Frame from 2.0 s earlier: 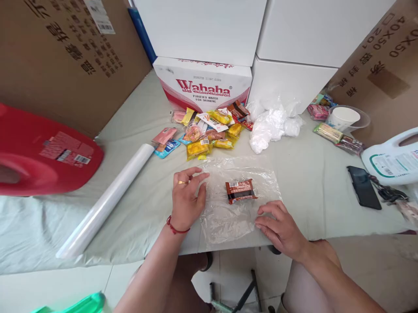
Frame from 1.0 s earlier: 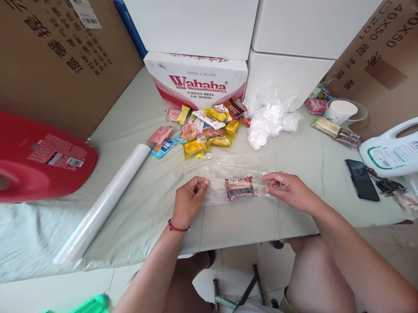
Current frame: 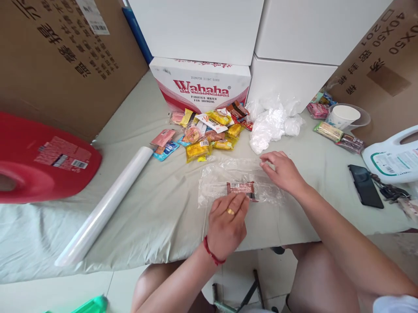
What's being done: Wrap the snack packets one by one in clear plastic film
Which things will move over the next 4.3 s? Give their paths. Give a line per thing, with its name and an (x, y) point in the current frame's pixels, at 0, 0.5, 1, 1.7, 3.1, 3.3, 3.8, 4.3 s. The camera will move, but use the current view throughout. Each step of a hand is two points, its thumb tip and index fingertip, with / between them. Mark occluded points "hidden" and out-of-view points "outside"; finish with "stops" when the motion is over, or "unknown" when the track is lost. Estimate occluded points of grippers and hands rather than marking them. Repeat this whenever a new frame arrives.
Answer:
brown and blue snack packet: (241, 190) (241, 190) (241, 194) (236, 193) (236, 189) (232, 185) (232, 182) (244, 181)
clear plastic film sheet: (240, 183) (241, 185) (237, 189) (228, 194) (241, 190) (238, 188) (244, 199) (246, 190)
left hand: (238, 212)/(253, 201) (238, 193)/(245, 190) (234, 192)/(242, 194) (214, 184)/(220, 186) (232, 189)/(237, 188) (231, 186)/(219, 173) (242, 184)/(227, 182) (243, 190)/(243, 185)
right hand: (261, 163)/(258, 160) (240, 166)/(243, 166) (246, 198)/(231, 187) (248, 198)/(228, 191) (241, 215)/(230, 205) (244, 215)/(232, 209) (255, 192)/(258, 175) (247, 193)/(244, 200)

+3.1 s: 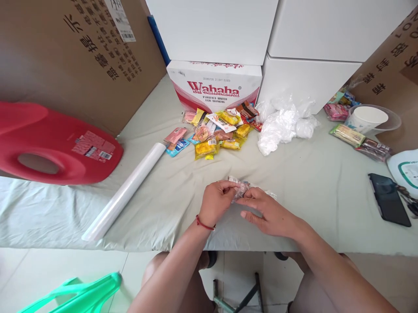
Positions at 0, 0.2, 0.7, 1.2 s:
brown and blue snack packet: (240, 189) (237, 185) (236, 182) (248, 182)
clear plastic film sheet: (245, 190) (243, 188) (247, 200) (250, 191)
left hand: (236, 188)/(241, 188) (236, 185)/(224, 172) (246, 185)/(231, 181) (247, 190)/(246, 185)
right hand: (242, 215)/(233, 205) (245, 215)/(234, 208) (259, 193)/(263, 177) (250, 194)/(247, 200)

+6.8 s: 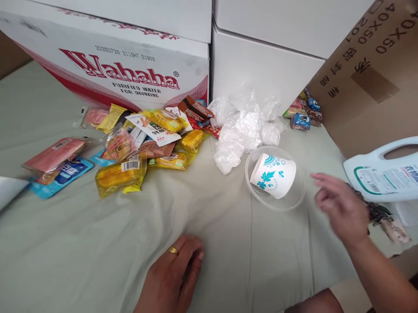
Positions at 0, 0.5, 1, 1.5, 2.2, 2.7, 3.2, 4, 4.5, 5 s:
clear plastic bowl with paper cup: (275, 177) (315, 160) (321, 131) (328, 134) stops
clear plastic film sheet: hidden hidden hidden hidden (226, 150) (250, 200) (217, 226) (189, 253) (189, 256) (184, 256)
small folded plastic film piece: hidden hidden hidden hidden hidden hidden (250, 193) (252, 177) (291, 147) (252, 158)
left hand: (202, 252)/(204, 256) (203, 254)/(208, 258) (203, 254)/(209, 258) (173, 277)/(189, 285) (195, 289)/(207, 298) (213, 252)/(203, 226) (204, 229)/(198, 230) (175, 241)/(174, 234) (180, 241)/(180, 234) (174, 241)/(185, 223)
right hand: (317, 198)/(314, 182) (317, 185)/(315, 183) (311, 141)/(313, 145) (317, 147)/(329, 138) (227, 153)/(227, 149) (249, 196)/(256, 196) (224, 231)/(237, 231) (254, 183)/(263, 166) (287, 160)/(288, 155) (230, 111)/(243, 96)

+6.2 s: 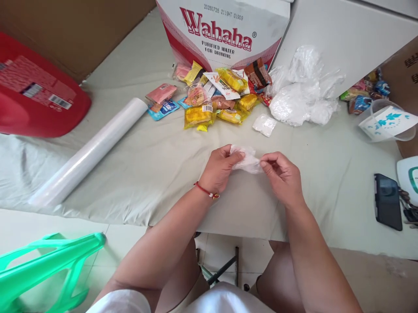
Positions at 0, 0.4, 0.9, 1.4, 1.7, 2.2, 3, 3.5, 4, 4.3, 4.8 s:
clear plastic film sheet: (247, 160) (255, 152) (261, 150) (260, 150) (254, 150) (260, 177) (254, 168) (248, 167) (256, 171) (252, 165) (236, 166)
left hand: (249, 152)/(243, 154) (246, 152)/(242, 154) (255, 156)/(250, 155) (254, 152)/(244, 162) (253, 150)/(244, 152) (251, 161)/(250, 157) (245, 157)/(246, 157) (233, 144)/(234, 150) (249, 153)/(245, 159) (234, 142)/(232, 149) (222, 134)/(216, 145)
right hand: (265, 161)/(263, 161) (250, 165)/(250, 165) (266, 156)/(268, 161) (268, 158)/(280, 151) (268, 161)/(266, 156) (286, 154)/(280, 152) (261, 162)/(259, 162) (259, 164)/(258, 165) (276, 152)/(267, 159) (279, 153)/(276, 161) (269, 164)/(266, 165)

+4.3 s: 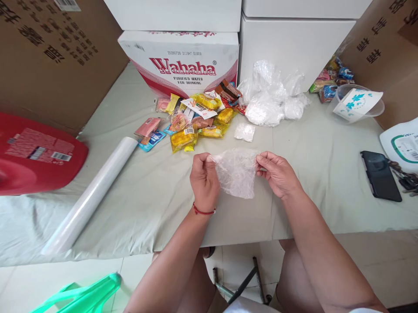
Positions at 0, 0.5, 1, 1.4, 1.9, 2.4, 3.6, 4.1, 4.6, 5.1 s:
clear plastic film sheet: (235, 172) (224, 176) (223, 176) (240, 163) (238, 162) (238, 168) (262, 168) (258, 171) (254, 172) (254, 173)
left hand: (212, 156)/(214, 162) (204, 151)/(202, 161) (206, 151)/(209, 160) (229, 159)/(224, 166) (217, 165)/(203, 168) (204, 175)/(190, 161) (245, 193)/(251, 192) (243, 174)/(237, 175) (238, 168)/(235, 171) (236, 167)/(237, 172)
right hand: (256, 156)/(258, 163) (251, 167)/(248, 169) (235, 186)/(231, 186) (250, 165)/(251, 168) (264, 156)/(266, 161) (277, 171)/(276, 172) (267, 148)/(266, 161) (240, 174)/(241, 176) (241, 172)/(240, 176) (243, 169)/(243, 170)

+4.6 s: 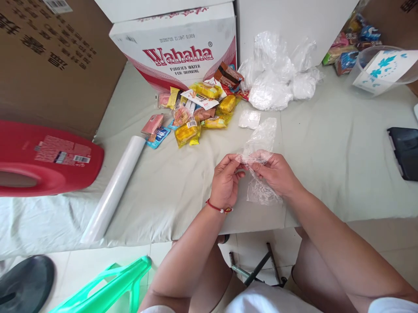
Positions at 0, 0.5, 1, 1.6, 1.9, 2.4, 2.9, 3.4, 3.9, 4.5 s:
clear plastic film sheet: (261, 161) (261, 161) (244, 164) (244, 153) (245, 151) (244, 151) (244, 153) (247, 149) (251, 150) (252, 166)
left hand: (243, 157)/(241, 161) (242, 157)/(243, 162) (220, 152)/(217, 157) (210, 149)/(207, 162) (207, 155)/(205, 165) (215, 158)/(212, 164) (210, 155)/(206, 159) (216, 157)/(210, 160) (215, 154)/(208, 160) (207, 151)/(196, 151)
right hand: (247, 162)/(247, 166) (249, 159)/(250, 159) (255, 154)/(257, 158) (277, 144)/(284, 146) (286, 141)/(289, 143) (256, 140)/(263, 131) (246, 179)/(241, 184) (256, 161)/(263, 142) (252, 171)/(250, 176) (236, 198)/(233, 195)

